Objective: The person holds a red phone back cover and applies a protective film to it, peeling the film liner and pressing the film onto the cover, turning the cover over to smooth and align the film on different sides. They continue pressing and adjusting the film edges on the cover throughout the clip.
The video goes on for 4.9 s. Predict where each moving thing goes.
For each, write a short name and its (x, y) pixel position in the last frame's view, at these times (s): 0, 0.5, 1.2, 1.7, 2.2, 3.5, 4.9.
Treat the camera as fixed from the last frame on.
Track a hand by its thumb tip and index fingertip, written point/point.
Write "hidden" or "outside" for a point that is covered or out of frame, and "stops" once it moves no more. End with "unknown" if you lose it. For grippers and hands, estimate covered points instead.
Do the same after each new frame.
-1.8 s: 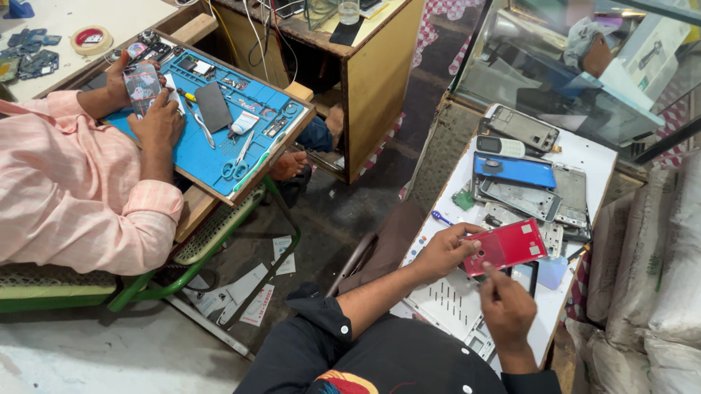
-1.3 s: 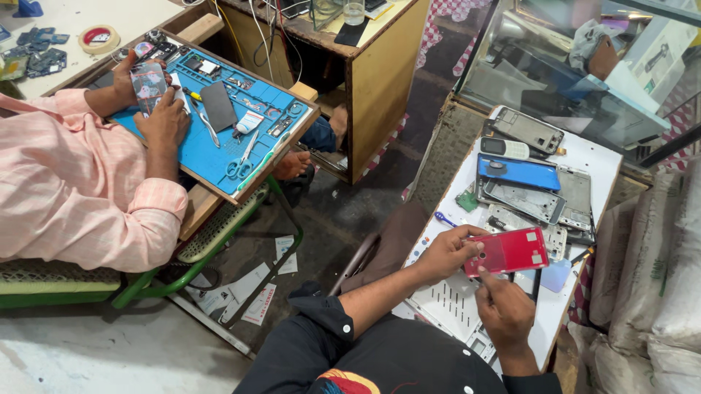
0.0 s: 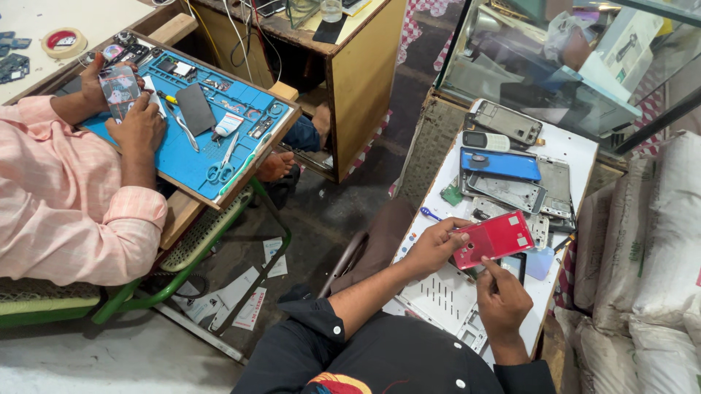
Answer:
red phone back cover: (493, 240) (491, 241) (492, 240) (494, 238) (508, 245) (597, 296) (592, 273)
left hand: (465, 235)/(474, 228) (465, 236)/(474, 228) (467, 237)/(476, 228) (468, 235)/(478, 226) (474, 242)/(484, 233) (381, 222)/(381, 215) (333, 304)/(335, 269)
right hand: (480, 270)/(479, 258) (477, 271)/(475, 260) (479, 270)/(478, 257) (498, 270)/(495, 255) (520, 275)/(516, 263) (616, 306)/(597, 288) (616, 273)/(595, 266)

